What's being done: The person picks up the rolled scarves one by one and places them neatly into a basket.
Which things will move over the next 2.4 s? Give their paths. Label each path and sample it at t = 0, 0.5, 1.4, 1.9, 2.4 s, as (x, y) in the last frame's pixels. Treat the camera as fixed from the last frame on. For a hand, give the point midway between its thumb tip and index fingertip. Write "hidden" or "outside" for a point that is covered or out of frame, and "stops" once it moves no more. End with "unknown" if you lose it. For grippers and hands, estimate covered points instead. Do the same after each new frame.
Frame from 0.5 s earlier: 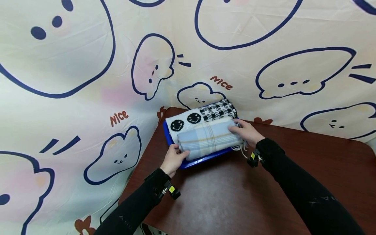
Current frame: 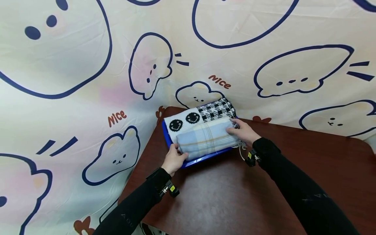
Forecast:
left hand: (190, 149) (190, 151) (198, 134) (211, 131) unknown
right hand: (235, 124) (235, 123) (255, 119) (265, 127) unknown

